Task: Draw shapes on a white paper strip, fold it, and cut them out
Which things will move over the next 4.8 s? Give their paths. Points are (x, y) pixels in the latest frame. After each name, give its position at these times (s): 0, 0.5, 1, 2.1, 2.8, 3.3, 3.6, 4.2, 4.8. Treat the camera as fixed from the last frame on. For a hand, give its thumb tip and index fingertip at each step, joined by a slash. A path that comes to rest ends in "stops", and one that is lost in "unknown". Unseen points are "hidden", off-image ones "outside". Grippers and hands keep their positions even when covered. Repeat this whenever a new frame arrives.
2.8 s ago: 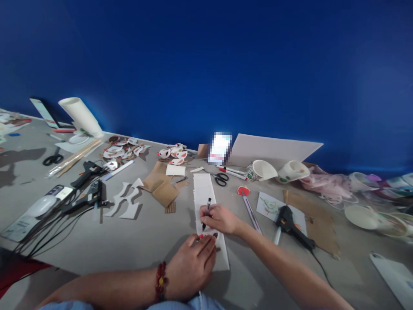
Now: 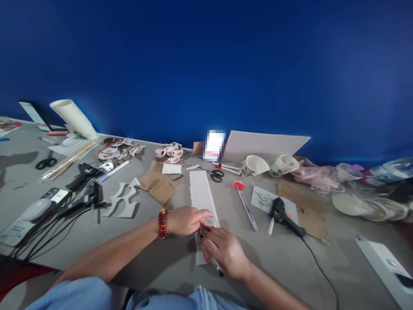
black pen: (214, 261) (220, 254) (234, 232) (231, 222) (224, 209) (223, 206) (232, 207) (235, 235) (234, 234)
white, red and brown cutout figure: (206, 227) (206, 231) (208, 233) (209, 234) (209, 234) (209, 234) (208, 233) (209, 236) (213, 252)
left hand: (198, 223)/(216, 219) (198, 224)/(216, 220) (198, 226)/(216, 221) (198, 227)/(212, 226) (198, 228)/(213, 226) (199, 228)/(214, 225) (199, 228)/(214, 226) (204, 238)/(213, 240) (202, 254)/(212, 250)
right hand: (206, 245)/(208, 253) (212, 246)/(210, 251) (224, 229)/(225, 238) (222, 221)/(224, 231) (218, 210)/(221, 218) (217, 205)/(219, 212) (224, 204)/(223, 213) (226, 230)/(217, 219) (226, 229)/(218, 220)

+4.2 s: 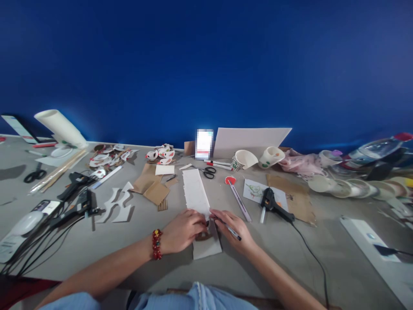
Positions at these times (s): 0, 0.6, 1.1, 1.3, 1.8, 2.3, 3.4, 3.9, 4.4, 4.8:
black pen: (227, 226) (227, 226) (227, 226) (227, 226) (220, 228) (219, 229) (206, 221) (208, 212) (212, 203) (207, 194)
white, red and brown cutout figure: (203, 231) (208, 245) (208, 247) (208, 247) (208, 248) (207, 248) (207, 246) (208, 244) (207, 238) (204, 224)
long white paper strip: (198, 205) (198, 205) (198, 205) (198, 205) (198, 205) (198, 205) (198, 205) (198, 205) (197, 202) (193, 193)
left hand: (198, 233)/(207, 234) (198, 248)/(207, 244) (199, 249)/(207, 244) (199, 249)/(208, 244) (201, 251)/(207, 246) (197, 254)/(206, 251) (198, 264)/(205, 256) (201, 261)/(205, 256) (201, 252)/(203, 248) (197, 235)/(200, 232)
right hand: (219, 223)/(210, 213) (219, 222)/(211, 214) (219, 222)/(210, 215) (219, 222)/(211, 215) (215, 236)/(208, 217) (214, 239)/(206, 218) (199, 225)/(201, 233) (198, 213)/(194, 217) (206, 202)/(199, 198) (200, 192)/(194, 189)

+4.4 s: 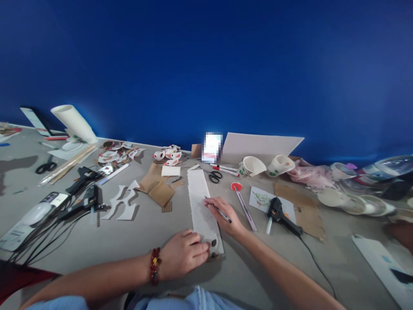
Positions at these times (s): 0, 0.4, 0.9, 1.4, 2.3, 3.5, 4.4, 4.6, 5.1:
black pen: (218, 209) (213, 199) (212, 190) (204, 200) (199, 201) (199, 201) (202, 199) (203, 199) (206, 200)
white, red and brown cutout figure: (212, 245) (208, 230) (205, 220) stops
long white paper strip: (202, 207) (199, 197) (197, 192) stops
left hand: (205, 258)/(207, 254) (201, 241)/(205, 238) (198, 230)/(204, 226) (196, 235)/(204, 230) (194, 235)/(203, 229) (191, 237)/(203, 228) (193, 236)/(202, 229) stops
right hand: (212, 207)/(205, 203) (206, 196)/(201, 193) (205, 188)/(200, 185) (198, 206)/(199, 207) (196, 207)/(197, 211) (196, 207)/(199, 212) (197, 205)/(202, 213) (198, 205)/(203, 212) (201, 204)/(203, 208)

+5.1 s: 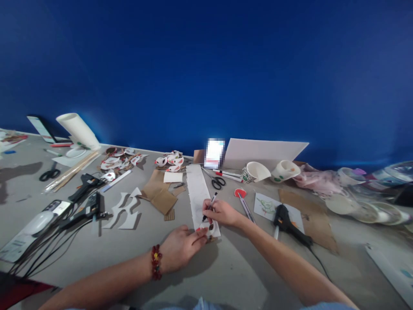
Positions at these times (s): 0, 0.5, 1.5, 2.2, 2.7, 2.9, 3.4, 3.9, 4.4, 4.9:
black pen: (210, 208) (214, 208) (216, 205) (218, 204) (222, 227) (216, 233) (215, 244) (214, 250) (219, 237) (230, 227)
white, red and brown cutout figure: (208, 229) (209, 230) (208, 229) (208, 229) (205, 234) (200, 232) (199, 231) (198, 230) (202, 231) (209, 232)
left hand: (198, 245)/(206, 238) (197, 245)/(207, 238) (197, 245)/(206, 239) (196, 245)/(206, 239) (190, 229)/(206, 215) (191, 227)/(206, 217) stops
right hand: (204, 213)/(206, 216) (207, 212)/(209, 217) (210, 211)/(219, 220) (213, 207)/(218, 213) (212, 229)/(212, 232) (206, 232)/(206, 235) (206, 238)/(205, 240) (206, 241)/(206, 246) (211, 234)/(211, 238) (221, 227)/(223, 234)

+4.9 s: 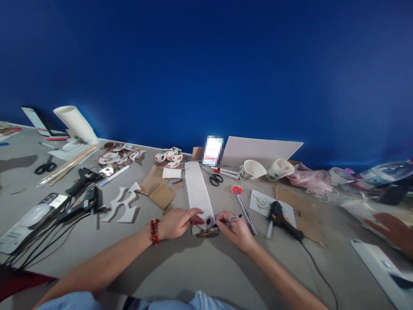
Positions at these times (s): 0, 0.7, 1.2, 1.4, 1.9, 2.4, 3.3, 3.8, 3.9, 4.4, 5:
black pen: (226, 221) (223, 215) (223, 207) (222, 204) (219, 198) (238, 217) (222, 216) (229, 222) (231, 223) (228, 229) (234, 233)
white, red and brown cutout figure: (206, 226) (206, 226) (206, 226) (206, 226) (205, 225) (206, 225) (207, 227) (206, 230) (200, 216) (205, 226) (212, 235)
left hand: (189, 222)/(204, 214) (188, 222)/(205, 215) (189, 222)/(204, 216) (189, 222)/(204, 216) (189, 222)/(203, 216) (193, 224)/(205, 223) (199, 227)/(206, 220) (197, 231)/(200, 218) (195, 219)/(195, 206) (197, 229)/(193, 213) (207, 237)/(204, 219)
right hand: (218, 221)/(220, 228) (215, 217)/(217, 224) (215, 209)/(217, 215) (214, 206)/(217, 211) (212, 200)/(215, 204) (229, 213)/(224, 213) (218, 215)/(211, 206) unknown

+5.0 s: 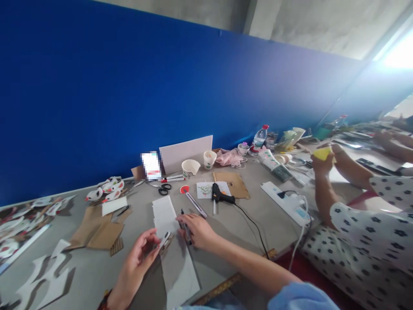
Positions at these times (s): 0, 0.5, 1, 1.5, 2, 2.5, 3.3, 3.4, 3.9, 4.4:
black pen: (187, 227) (181, 217) (184, 217) (184, 218) (184, 217) (182, 218) (170, 213) (172, 210) (177, 193) (179, 194)
white, red and brown cutout figure: (166, 241) (166, 228) (131, 200) (140, 192) stops
left hand: (157, 246)/(156, 232) (156, 233)/(154, 221) (125, 202)/(127, 191) (134, 192)/(138, 183) (157, 231)/(160, 216) (163, 219)/(166, 212) (169, 208)/(169, 209) (168, 208)/(169, 207) (140, 211)/(145, 208) (152, 221)/(154, 209)
right hand: (184, 232)/(177, 222) (177, 221)/(172, 212) (178, 217)/(174, 212) (179, 217)/(175, 213) (180, 218)/(173, 212) (180, 219)/(171, 212) (178, 221)/(168, 223) (179, 217)/(173, 219) (181, 199)/(178, 200) (184, 202)/(179, 198)

